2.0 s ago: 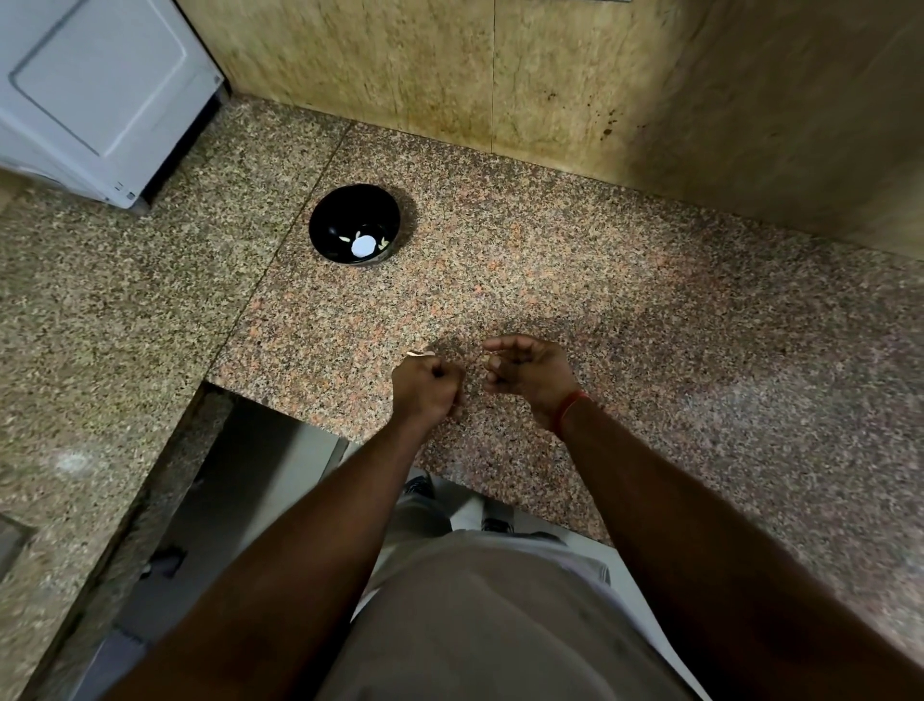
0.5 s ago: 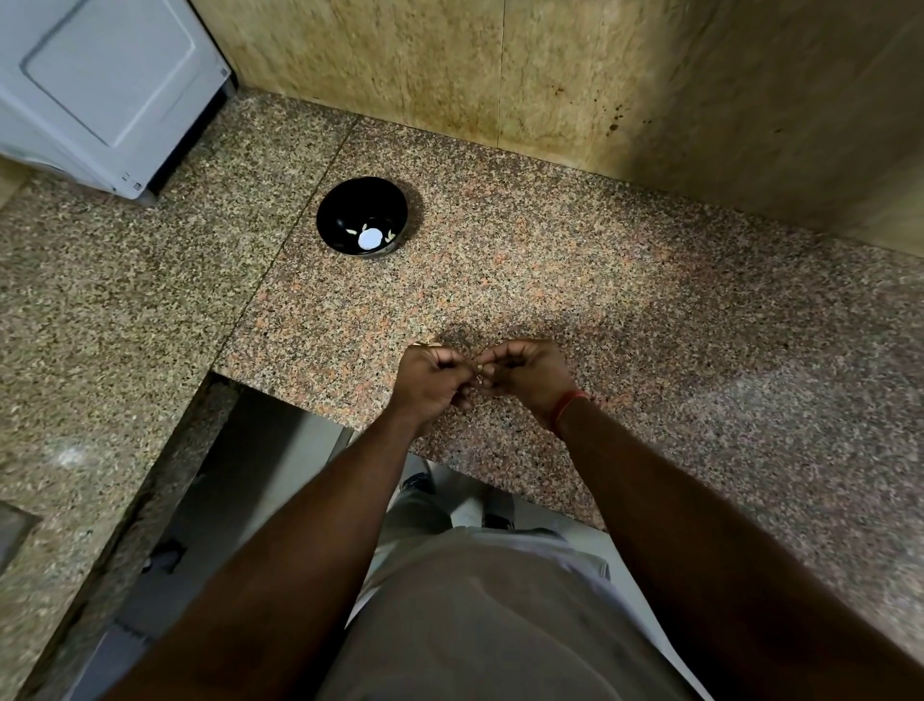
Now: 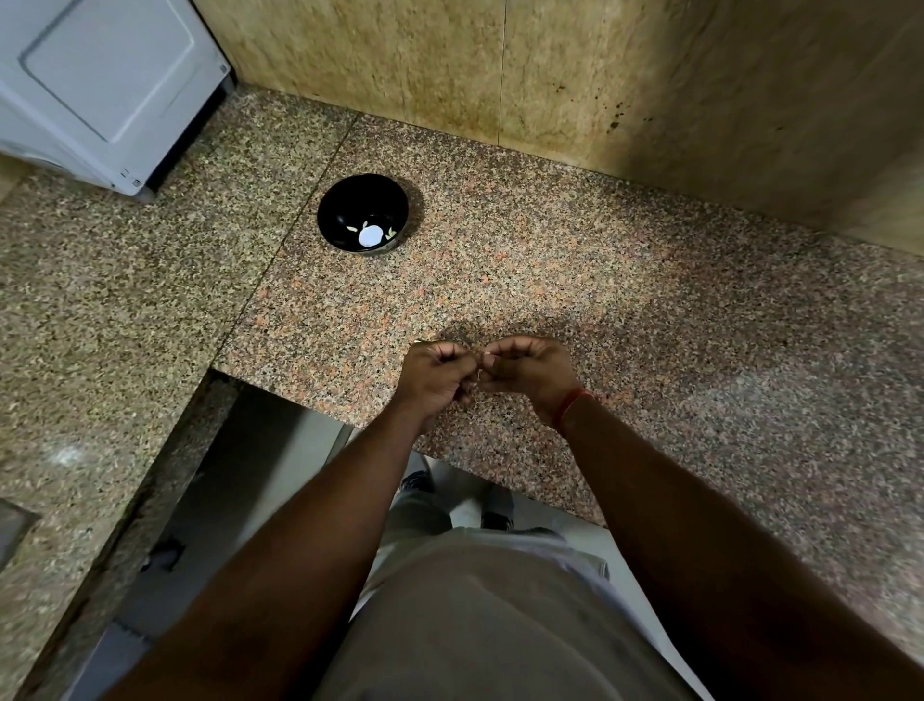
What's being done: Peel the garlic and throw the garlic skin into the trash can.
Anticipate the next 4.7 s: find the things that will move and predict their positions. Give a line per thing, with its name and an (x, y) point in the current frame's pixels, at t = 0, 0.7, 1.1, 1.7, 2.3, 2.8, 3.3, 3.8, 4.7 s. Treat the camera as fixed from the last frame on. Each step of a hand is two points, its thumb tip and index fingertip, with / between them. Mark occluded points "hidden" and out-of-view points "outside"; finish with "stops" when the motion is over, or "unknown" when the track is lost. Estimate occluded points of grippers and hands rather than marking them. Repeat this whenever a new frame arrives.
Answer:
small garlic clove: (481, 361) (491, 364) (492, 363) (496, 358) (513, 370) (518, 367) (504, 364) (488, 360) (488, 360)
left hand: (473, 364)/(474, 374) (486, 373)/(484, 376) (484, 366)/(483, 377) (476, 365)/(481, 370) (487, 382)/(491, 388) (467, 394)/(475, 396) (447, 403)/(449, 403) (462, 391)/(455, 382) (440, 401)/(444, 405)
right hand: (488, 366)/(487, 359) (500, 367)/(500, 358) (500, 365)/(501, 361) (503, 361)/(501, 356) (519, 372)/(515, 354) (523, 372)/(522, 358) (511, 390)/(499, 382) (502, 402)/(491, 412) (495, 392)/(487, 393)

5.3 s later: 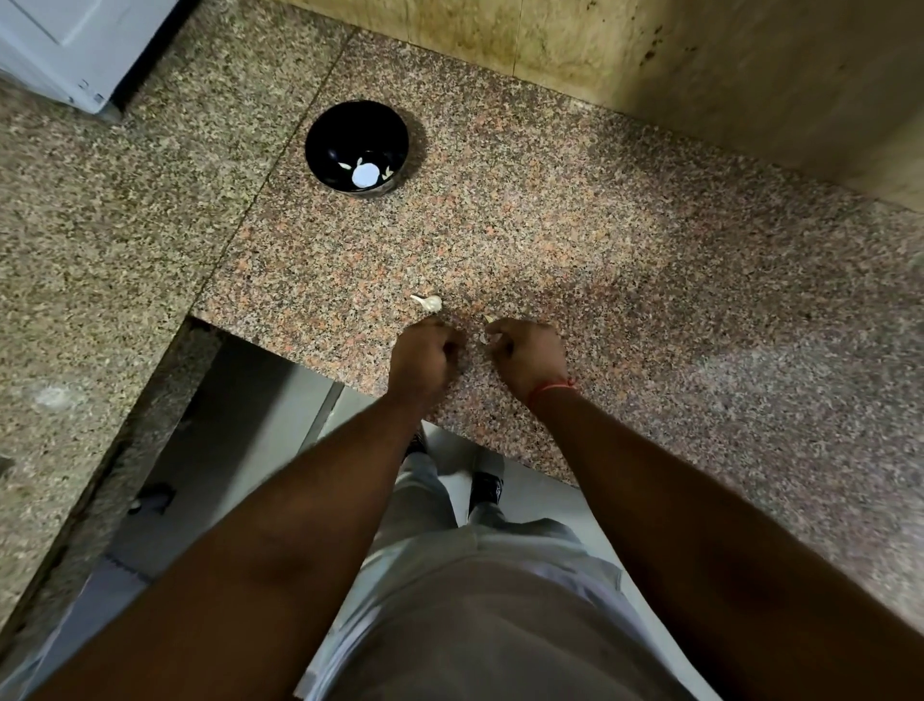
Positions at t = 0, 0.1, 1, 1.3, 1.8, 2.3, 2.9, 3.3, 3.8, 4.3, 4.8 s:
bits of papery garlic skin: (487, 341) (483, 340) (470, 380) (354, 436) (160, 655) (185, 683) (241, 634) (244, 627) (229, 653) hidden hidden
left hand: (450, 352)/(462, 344) (448, 351)/(461, 348) (415, 392)/(417, 395) (332, 461)/(336, 459) (153, 696)/(148, 695) (188, 695)/(184, 695) (243, 640)/(241, 642) (248, 637)/(247, 628) (211, 692)/(223, 645) (200, 667)/(225, 648) (93, 692)/(91, 684)
right hand: (501, 344)/(489, 334) (494, 344)/(481, 332) (464, 385)/(460, 392) (357, 443)/(353, 445) (157, 668)/(150, 671) (193, 672)/(184, 677) (237, 630)/(233, 634) (248, 622)/(238, 633) (228, 650)/(229, 644) (226, 657)/(225, 637) (138, 661)/(107, 643)

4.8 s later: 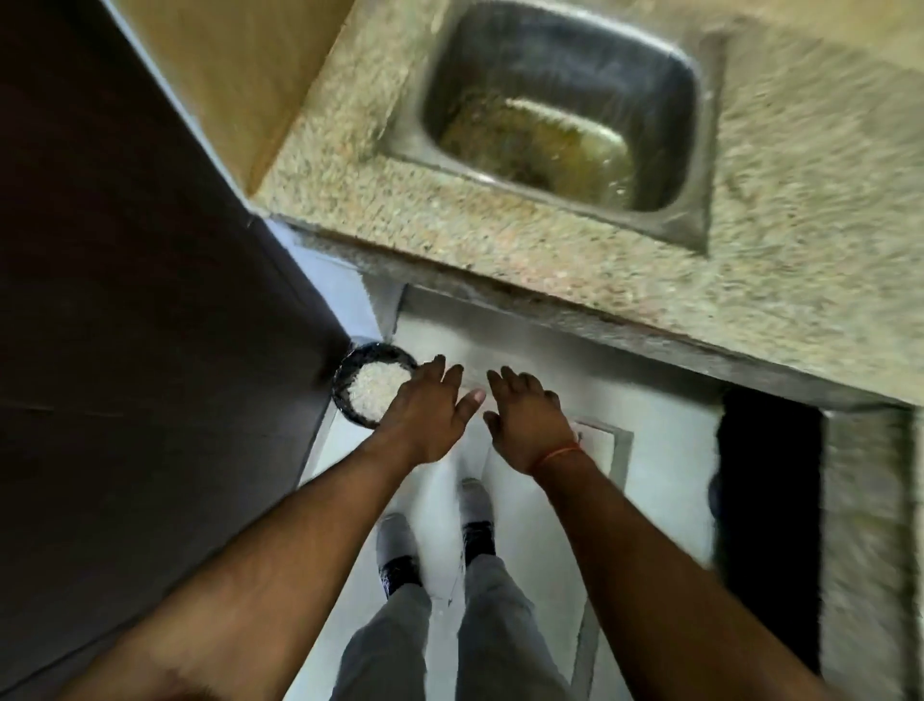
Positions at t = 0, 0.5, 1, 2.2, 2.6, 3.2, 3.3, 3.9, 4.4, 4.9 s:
left hand: (482, 393)/(460, 367) (874, 647)/(815, 542) outside outside outside outside outside outside outside outside
right hand: (494, 415)/(500, 372) (858, 645)/(891, 575) outside outside outside outside outside outside outside outside

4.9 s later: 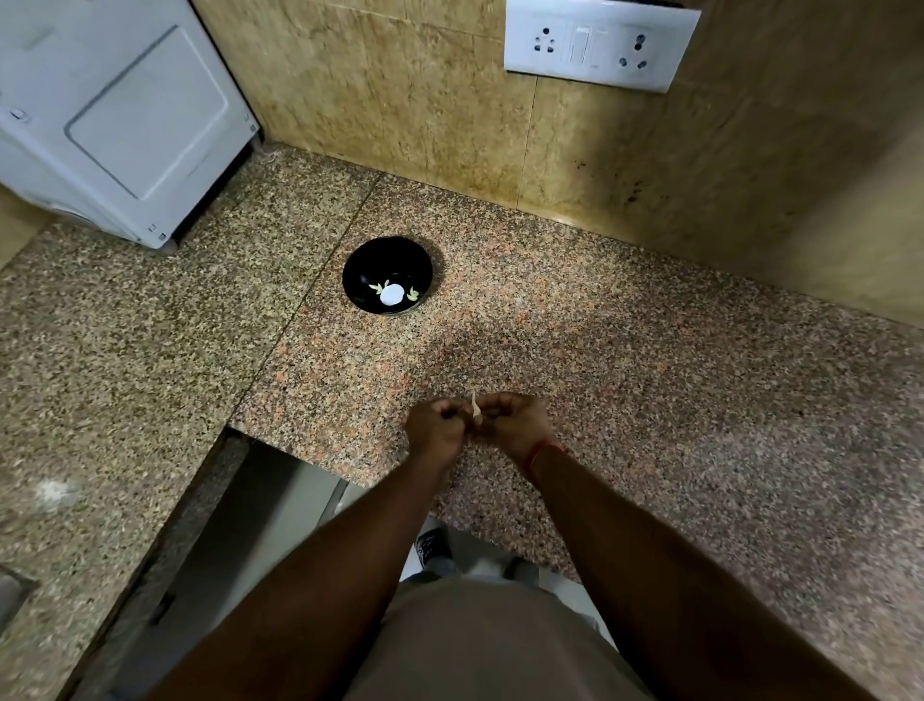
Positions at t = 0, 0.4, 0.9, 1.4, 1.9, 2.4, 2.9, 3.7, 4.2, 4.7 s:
small garlic clove: hidden hidden hidden (483, 414) (492, 475) (500, 496) (496, 500) (498, 496) (508, 474) (514, 465)
left hand: (467, 418)/(469, 411) (447, 406)/(455, 400) (455, 425)/(457, 418) (461, 441)/(461, 436) (479, 463)/(489, 466) (492, 496)/(483, 512) (496, 500)/(483, 514) (493, 502)/(486, 506) (494, 472)/(495, 481) (504, 469)/(507, 475)
right hand: (475, 426)/(476, 411) (470, 416)/(473, 403) (476, 425)/(472, 413) (485, 424)/(481, 410) (508, 477)/(498, 482) (516, 492)/(504, 494) (515, 493)/(512, 497) (515, 489)/(508, 490) (514, 481)/(518, 474) (518, 468)/(519, 459)

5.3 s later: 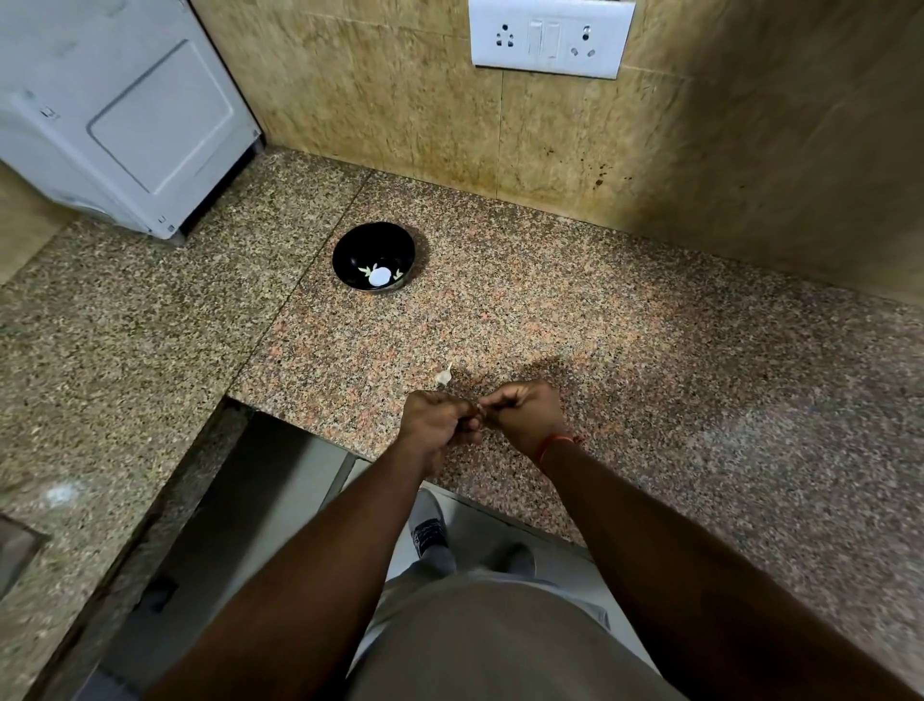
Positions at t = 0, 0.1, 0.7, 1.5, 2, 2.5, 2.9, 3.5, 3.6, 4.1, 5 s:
small garlic clove: (481, 411) (481, 410) (486, 399) (488, 404) (493, 401) (492, 394) (498, 396) (502, 405) (502, 405) (509, 398) (513, 395)
left hand: (471, 414)/(470, 419) (470, 412)/(469, 417) (464, 415)/(470, 429) (478, 415)/(476, 421) (485, 405)/(479, 417) (483, 401)/(485, 410) (476, 404)/(474, 417) (489, 408)/(488, 414) (490, 408)/(488, 418) (497, 406)/(498, 411) (492, 415)/(487, 420)
right hand: (484, 413)/(485, 410) (485, 413)/(485, 409) (489, 409)/(488, 399) (499, 418)/(491, 409) (501, 411)/(494, 401) (501, 399)/(499, 393) (507, 398)/(505, 396) (513, 411)/(509, 401) (514, 411)/(510, 401) (516, 405)/(513, 396) (521, 395)/(518, 400)

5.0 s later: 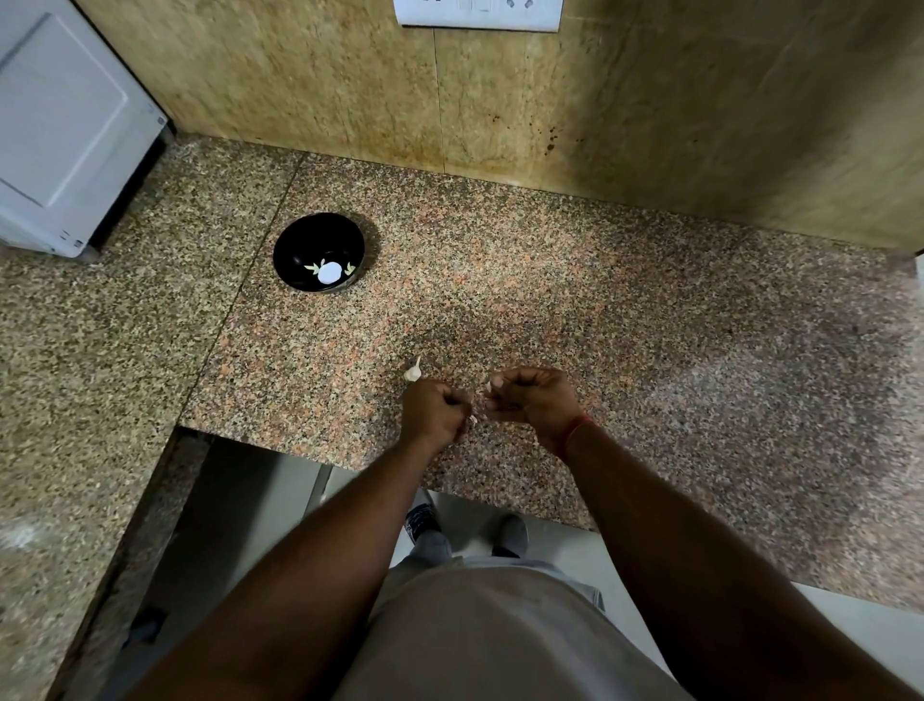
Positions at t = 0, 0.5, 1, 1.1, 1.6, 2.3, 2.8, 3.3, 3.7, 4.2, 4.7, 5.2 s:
left hand: (469, 409)/(465, 416) (475, 396)/(480, 396) (476, 392)/(477, 395) (477, 392)/(480, 398) (481, 388)/(481, 397) (481, 385)/(481, 390) (477, 380)/(475, 389) (460, 389)/(472, 389) (474, 385)/(476, 387) (476, 381)/(475, 388) (475, 374)/(475, 374) (482, 372)/(480, 375)
right hand: (496, 387)/(494, 391) (496, 384)/(496, 388) (493, 394)/(492, 387) (493, 395)/(491, 387) (493, 388)/(494, 381) (492, 381)/(492, 374) (493, 386)/(489, 378) (492, 389)/(490, 384) (491, 390)/(489, 384) (489, 378)/(490, 380) (488, 383)/(488, 365) (492, 383)/(497, 372)

